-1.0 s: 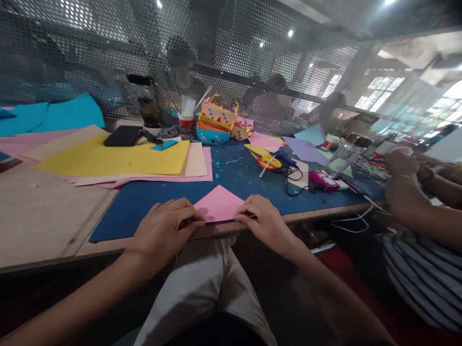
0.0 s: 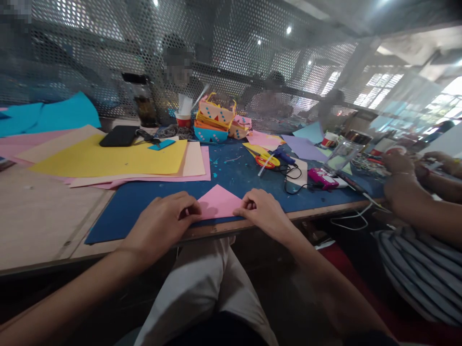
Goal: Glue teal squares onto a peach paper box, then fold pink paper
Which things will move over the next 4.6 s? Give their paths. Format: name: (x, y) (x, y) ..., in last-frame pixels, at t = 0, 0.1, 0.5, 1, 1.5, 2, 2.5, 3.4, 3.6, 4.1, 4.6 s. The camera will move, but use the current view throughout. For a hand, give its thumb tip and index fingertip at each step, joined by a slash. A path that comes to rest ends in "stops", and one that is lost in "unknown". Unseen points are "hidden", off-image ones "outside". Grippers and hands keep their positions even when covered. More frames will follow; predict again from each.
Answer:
pink folded paper triangle: (218, 203) (218, 203) (217, 203) (218, 202) (218, 203) (218, 203) (218, 203) (218, 204) (218, 204) (217, 203) (224, 214)
left hand: (197, 212)/(200, 216) (196, 213)/(202, 218) (208, 233)/(210, 219) (215, 243)/(213, 221) (212, 244)/(214, 217) (209, 245)/(209, 217) (202, 245)/(204, 219) (183, 248)/(180, 221) (182, 248)/(179, 220) (179, 242)/(180, 219) (172, 239)/(178, 221)
right hand: (233, 210)/(243, 211) (234, 209)/(243, 211) (235, 208)/(241, 207) (217, 236)/(212, 215) (233, 237)/(227, 216) (253, 230)/(247, 214) (257, 228)/(252, 215) (259, 228)/(253, 214) (263, 227)/(256, 214) (260, 224)/(257, 211) (265, 232)/(262, 231)

